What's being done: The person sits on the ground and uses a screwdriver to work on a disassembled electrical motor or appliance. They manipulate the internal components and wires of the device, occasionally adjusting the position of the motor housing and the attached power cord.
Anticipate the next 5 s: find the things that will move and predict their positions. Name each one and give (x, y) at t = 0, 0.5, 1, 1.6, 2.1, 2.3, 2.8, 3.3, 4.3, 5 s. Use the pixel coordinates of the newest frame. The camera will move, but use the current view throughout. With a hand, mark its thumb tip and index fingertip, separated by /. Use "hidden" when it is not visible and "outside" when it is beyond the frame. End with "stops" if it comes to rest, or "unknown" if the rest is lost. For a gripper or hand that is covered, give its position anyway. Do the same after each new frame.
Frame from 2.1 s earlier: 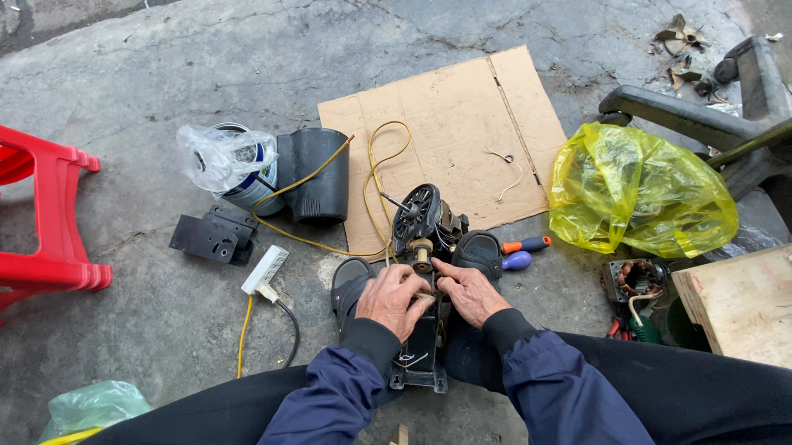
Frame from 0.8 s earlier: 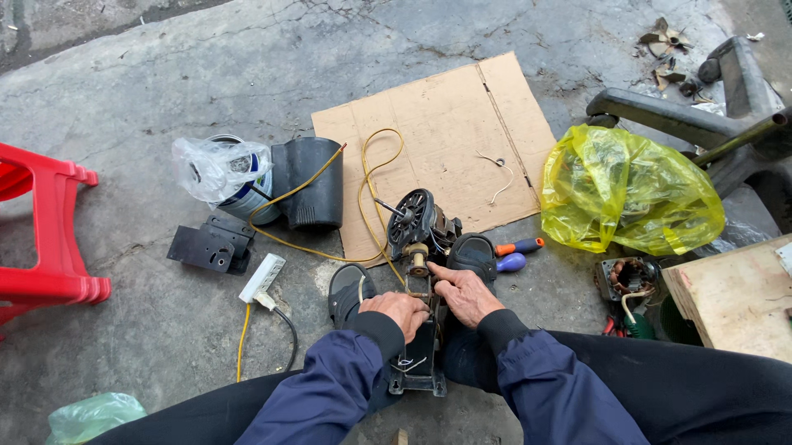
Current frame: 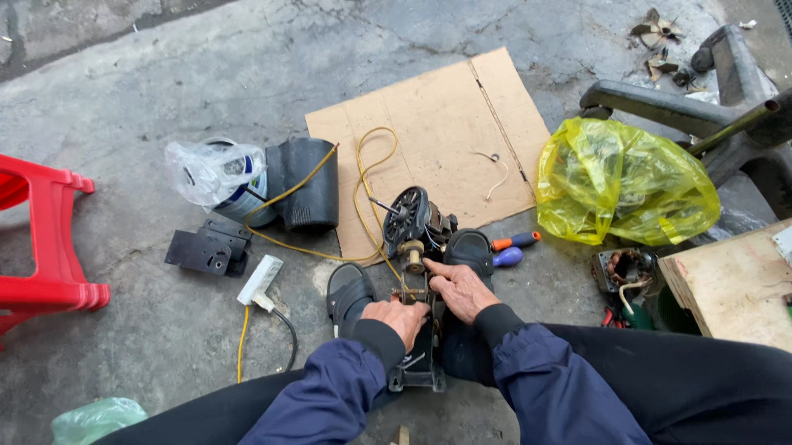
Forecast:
left hand: (420, 318)/(422, 317) (419, 308)/(422, 312) (418, 300)/(419, 302) (427, 303)/(426, 306) (418, 309)/(420, 307) (419, 310)/(424, 306) (420, 310)/(429, 309) (436, 329)/(421, 309) (417, 324)/(410, 304) (428, 308)/(413, 291)
right hand: (434, 280)/(421, 260) (431, 281)/(420, 259) (434, 282)/(422, 260) (433, 282)/(421, 260) (433, 279)/(422, 258) (432, 280)/(422, 258) (433, 280)/(420, 259) (438, 280)/(424, 261) (425, 274)/(423, 267) (418, 274)/(420, 272)

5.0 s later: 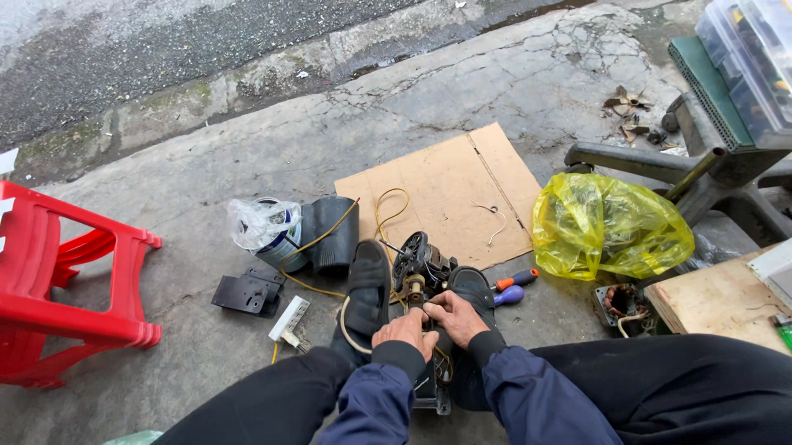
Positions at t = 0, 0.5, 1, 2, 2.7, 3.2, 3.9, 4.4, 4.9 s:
black metal fan bracket with red knob: (428, 366) (426, 360) (415, 362) (417, 358) (418, 352) (417, 355) stops
left hand: (434, 335)/(422, 322) (419, 331)/(412, 326) (415, 340)/(415, 335) (413, 332)/(409, 337) (409, 334)/(405, 338) (414, 337)/(412, 339) (410, 333)/(412, 338) (409, 336)/(411, 339) (411, 328)/(417, 327)
right hand: (426, 306)/(429, 306) (423, 306)/(425, 305) (425, 307)/(424, 307) (420, 309)/(419, 306) (418, 308)/(421, 302) (418, 304)/(417, 295) (421, 305)/(418, 304) (418, 303)/(423, 293) (432, 334)/(432, 348)

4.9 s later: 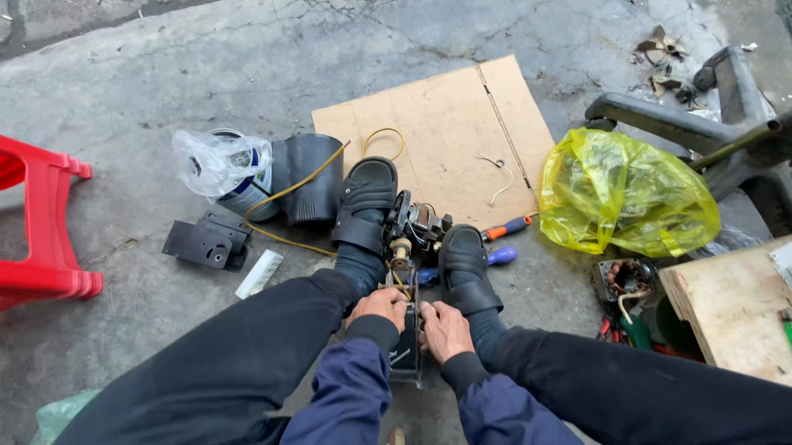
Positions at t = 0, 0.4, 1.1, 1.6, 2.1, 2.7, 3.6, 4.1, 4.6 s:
left hand: (400, 303)/(405, 299) (398, 303)/(402, 302) (399, 304)/(405, 304) (401, 304)/(405, 303) (404, 310)/(406, 313) (398, 308)/(408, 311) (402, 304)/(405, 307) (419, 304)/(414, 309) (413, 303)/(416, 310)
right hand: (422, 306)/(419, 319) (419, 308)/(417, 315) (423, 304)/(421, 302) (426, 313)/(426, 300) (477, 210)/(477, 207) (401, 285)/(410, 284) (412, 282)/(415, 276) (417, 281)/(425, 279) (414, 284)/(422, 281)

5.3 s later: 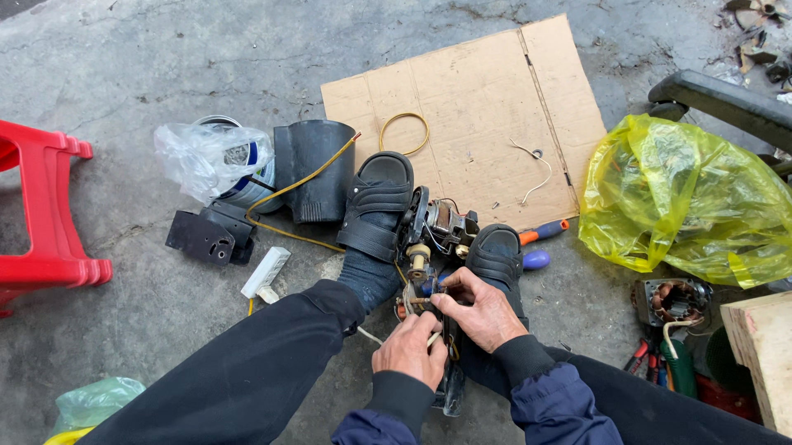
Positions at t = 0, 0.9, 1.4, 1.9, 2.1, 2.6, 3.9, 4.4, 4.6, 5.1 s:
black metal fan bracket with red knob: (438, 358) (427, 347) (432, 356) (429, 358) (432, 358) (432, 356) (415, 333) (444, 331) (446, 322) (444, 333)
left hand: (436, 341)/(435, 335) (434, 350)/(435, 341) (434, 331)/(432, 333) (431, 319)/(426, 316) (427, 317)/(429, 316) (414, 307)/(413, 318) (437, 339)/(396, 314) (450, 315)/(417, 298) (459, 319)/(432, 305) (434, 328)/(433, 315)
right hand: (435, 298)/(443, 296) (430, 299)/(435, 292) (429, 298)/(435, 292) (432, 300)/(436, 294) (432, 300)/(437, 293) (429, 298)/(438, 277) (454, 362)/(441, 331) (495, 346)/(491, 312) (515, 332)/(512, 303) (522, 264)/(516, 258)

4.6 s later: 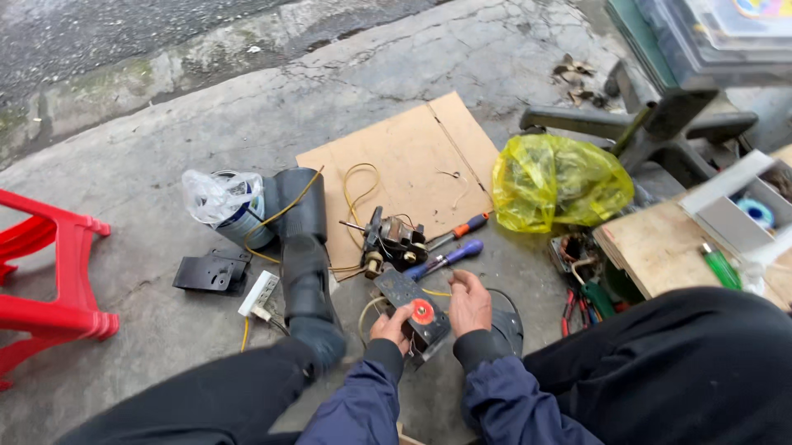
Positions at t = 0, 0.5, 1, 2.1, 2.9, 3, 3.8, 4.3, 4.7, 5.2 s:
black metal fan bracket with red knob: (413, 311) (414, 323) (423, 327) (414, 314) (411, 308) (413, 308) (423, 308) stops
purple-handled screwdriver: (463, 251) (463, 251) (463, 251) (463, 251) (463, 251) (463, 251) (464, 255) (472, 249) (449, 282) (447, 282)
left hand: (420, 300)/(401, 305) (403, 318)/(404, 313) (412, 319)/(411, 318) (417, 312)/(415, 303) (417, 305)/(414, 301) (419, 305)/(415, 302) (417, 295)/(413, 302) stops
right hand: (458, 288)/(453, 271) (455, 244)/(452, 244) (435, 216)/(442, 216) (414, 296)/(417, 301) (410, 292)/(421, 296) (410, 291)/(422, 298) (459, 240)/(486, 246) (470, 252)/(474, 246) (446, 282)/(448, 278) (445, 281)/(448, 278)

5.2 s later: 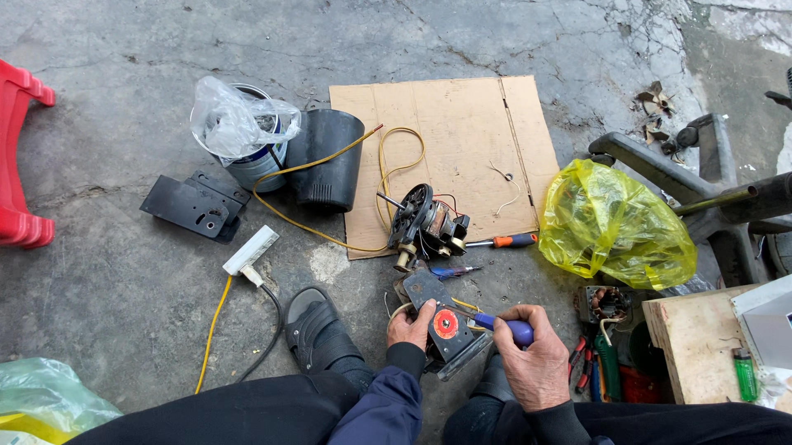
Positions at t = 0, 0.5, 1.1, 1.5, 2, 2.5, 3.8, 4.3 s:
purple-handled screwdriver: (502, 328) (481, 312) (465, 314) (447, 323) (435, 321) (463, 316) (529, 279) (527, 276)
left hand: (431, 303)/(423, 309) (437, 319)/(421, 309) (427, 326)/(416, 316) (431, 314)/(445, 307) (391, 317)/(420, 326) (435, 321)/(413, 312) (451, 310)/(409, 306) (451, 310)/(406, 303)
right hand: (500, 325)/(504, 322) (468, 311)/(480, 308) (466, 327)/(462, 307) (437, 335)/(450, 325) (420, 322)/(444, 325) (449, 324)/(451, 297) (523, 278)/(526, 262) (536, 259)/(533, 272)

